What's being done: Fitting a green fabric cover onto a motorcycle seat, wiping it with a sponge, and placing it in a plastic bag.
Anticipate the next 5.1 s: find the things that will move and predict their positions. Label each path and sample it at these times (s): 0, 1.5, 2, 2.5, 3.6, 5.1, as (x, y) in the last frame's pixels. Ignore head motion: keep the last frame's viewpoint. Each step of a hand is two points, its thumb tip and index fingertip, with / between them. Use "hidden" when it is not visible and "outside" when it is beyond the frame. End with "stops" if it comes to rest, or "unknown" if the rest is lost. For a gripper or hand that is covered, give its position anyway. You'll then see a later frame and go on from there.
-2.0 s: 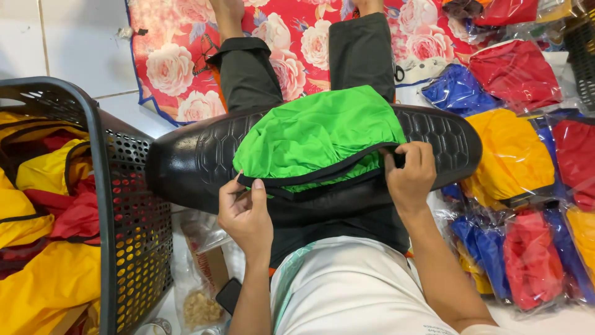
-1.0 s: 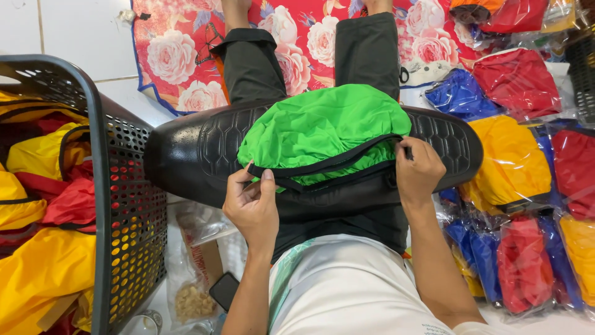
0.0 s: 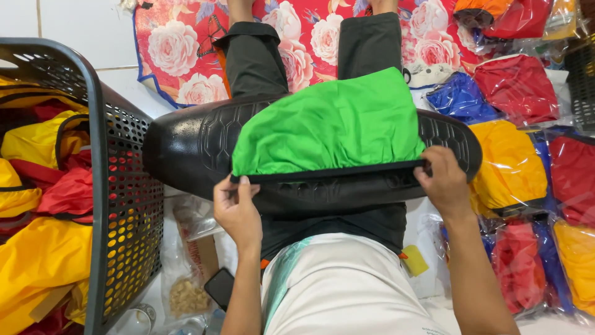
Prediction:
green fabric cover with black trim: (330, 128) (340, 139) (334, 138) (334, 136) (328, 139) (323, 146)
yellow sponge: (415, 261) (415, 261) (415, 261) (415, 261) (415, 261) (417, 61)
left hand: (243, 179)/(237, 178) (257, 185)/(238, 174) (247, 185)/(225, 174) (279, 193)/(256, 190) (382, 173)/(386, 169) (382, 183)/(380, 172)
right hand: (423, 161)/(425, 154) (419, 187)/(421, 184) (375, 156)/(392, 130) (373, 155)/(406, 127) (425, 246)/(432, 241) (424, 53)/(428, 50)

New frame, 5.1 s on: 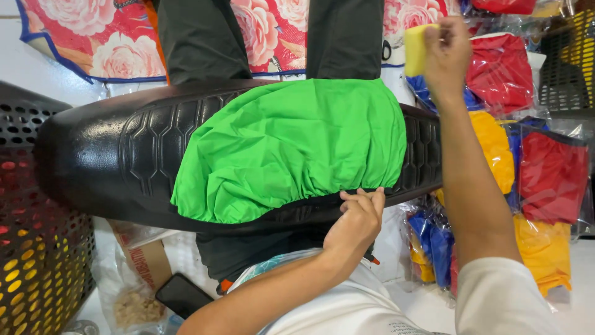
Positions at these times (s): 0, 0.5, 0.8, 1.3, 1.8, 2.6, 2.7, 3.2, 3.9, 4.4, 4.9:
green fabric cover with black trim: (293, 149) (286, 147) (291, 145) (291, 139) (290, 140) (291, 137) (288, 132) (284, 143) (267, 155) (274, 156) (296, 145)
yellow sponge: (418, 50) (357, 127) (361, 64) (338, 167) (360, 72) (318, 107) (309, 185) (276, 56) (256, 104) (259, 105) (442, 227)
left hand: (361, 199)/(359, 186) (350, 201)/(372, 181) (349, 198)/(375, 178) (352, 209)/(366, 181) (347, 211)/(359, 185) (344, 209)/(357, 187) (342, 205)/(357, 185) (338, 216)/(356, 200) (239, 188)/(214, 175) (194, 194)/(173, 183) (198, 195)/(173, 178)
right hand: (423, 35)/(428, 32) (354, 123)/(353, 111) (360, 50)/(368, 46) (333, 154)/(331, 146) (367, 57)/(360, 48) (335, 107)/(332, 83) (324, 172)/(312, 152) (288, 50)/(290, 30) (269, 102)/(262, 80) (274, 99)/(276, 75) (436, 221)/(435, 211)

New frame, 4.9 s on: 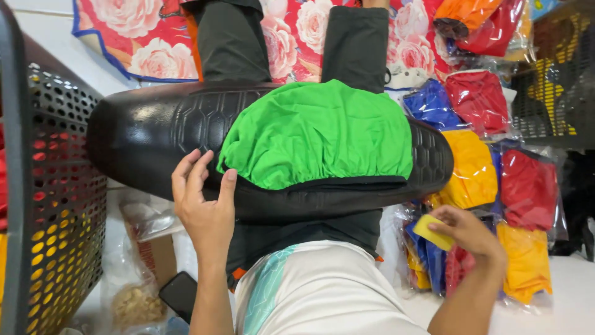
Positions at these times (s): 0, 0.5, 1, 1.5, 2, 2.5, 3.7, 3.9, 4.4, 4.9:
green fabric cover with black trim: (318, 136) (322, 137) (306, 136) (315, 137) (316, 138) (318, 138) (352, 137) (348, 135) (338, 128) (329, 125)
yellow sponge: (434, 232) (382, 252) stops
left hand: (233, 172)/(214, 156) (234, 173)/(220, 158) (236, 172)/(210, 151) (228, 166)/(206, 156) (228, 164)/(209, 150) (241, 175)/(216, 158) (350, 174)/(352, 171) (349, 179)/(351, 174) (346, 183)/(352, 174) (326, 189)/(337, 180)
right hand: (429, 229)/(427, 222) (421, 209)/(418, 214) (401, 171)/(393, 182) (397, 180)/(399, 182) (392, 179)/(401, 180) (391, 183)/(399, 184) (426, 179)/(412, 180) (396, 175)/(404, 173) (357, 174)/(372, 166) (339, 178)/(339, 179)

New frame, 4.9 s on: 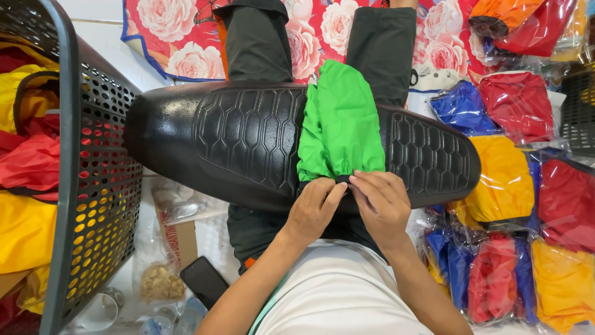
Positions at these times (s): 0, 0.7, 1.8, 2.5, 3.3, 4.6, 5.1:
green fabric cover with black trim: (341, 126) (334, 129) (331, 125) (329, 124) (328, 123) (332, 148) (324, 143)
left hand: (337, 190)/(347, 180) (326, 189)/(332, 184) (323, 186)/(326, 183) (329, 202)/(319, 183) (320, 182)/(322, 183) (283, 156)/(275, 164) (277, 154)/(276, 154)
right hand: (350, 178)/(349, 179) (377, 194)/(392, 171) (339, 189)/(340, 187) (341, 188)/(342, 179) (337, 184)/(337, 174) (387, 159)/(394, 132) (366, 177)/(376, 183)

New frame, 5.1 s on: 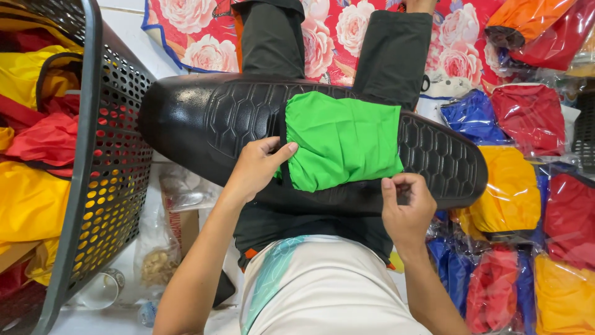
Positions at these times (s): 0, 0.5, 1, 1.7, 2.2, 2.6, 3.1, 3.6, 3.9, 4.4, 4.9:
green fabric cover with black trim: (339, 141) (336, 139) (338, 145) (335, 145) (321, 142) (319, 142) (312, 136) stops
left hand: (294, 149)/(292, 148) (288, 149)/(291, 148) (290, 151)/(293, 149) (284, 153)/(274, 143) (269, 152)/(250, 143) (254, 148)/(241, 139) (184, 200)/(182, 192) (193, 194)/(189, 189) (197, 195)/(194, 192) (187, 195)/(183, 192) (180, 148)/(156, 129)
right hand: (381, 177)/(390, 184) (381, 164)/(390, 168) (396, 162)/(397, 158) (391, 161)/(395, 133) (436, 170)/(440, 154) (441, 171)/(444, 156) (440, 174)/(438, 163) (435, 167)/(434, 157) (433, 165)/(432, 154) (439, 164)/(436, 154) (439, 161)/(436, 150)

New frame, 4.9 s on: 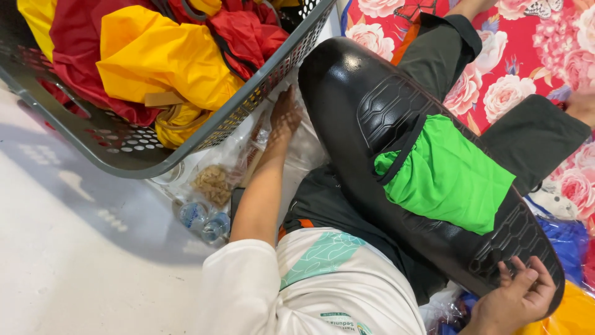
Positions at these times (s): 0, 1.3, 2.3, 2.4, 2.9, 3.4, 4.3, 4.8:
green fabric cover with black trim: (444, 174) (444, 174) (440, 184) (438, 183) (441, 186) (543, 308) outside outside
clear plastic bag: (293, 135) (353, 165) (338, 100) (338, 99) (345, 102) (412, 141) (407, 134) (407, 133)
left hand: (297, 109)/(294, 83) (318, 221)/(316, 172) (311, 125)/(310, 107) (311, 127)/(313, 109) (311, 128)/(317, 109) (383, 162)/(390, 147) (385, 188)/(392, 175) (386, 181)/(387, 179)
right hand: (534, 271)/(536, 261) (524, 244)/(556, 211) (422, 162)/(426, 133) (419, 161)/(424, 132) (424, 177)/(424, 148) outside outside outside

